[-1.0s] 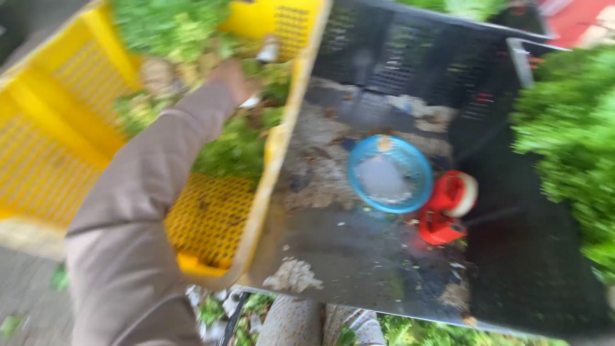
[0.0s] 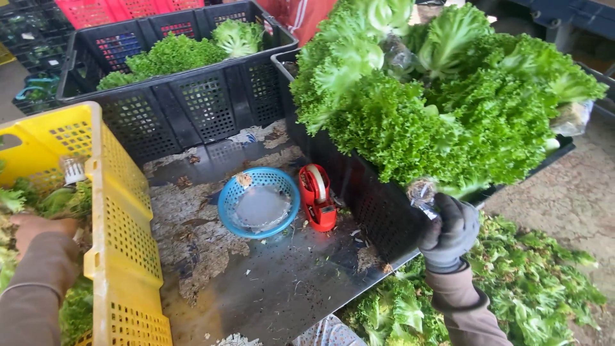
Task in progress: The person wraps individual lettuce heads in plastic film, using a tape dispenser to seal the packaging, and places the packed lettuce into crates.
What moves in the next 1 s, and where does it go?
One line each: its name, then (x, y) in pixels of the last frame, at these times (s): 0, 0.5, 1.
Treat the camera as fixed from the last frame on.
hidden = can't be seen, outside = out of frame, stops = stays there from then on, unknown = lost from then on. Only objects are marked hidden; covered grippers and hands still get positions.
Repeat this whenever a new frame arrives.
green lettuce head with roots in a white net cup: (53, 210) (115, 228) (219, 260)

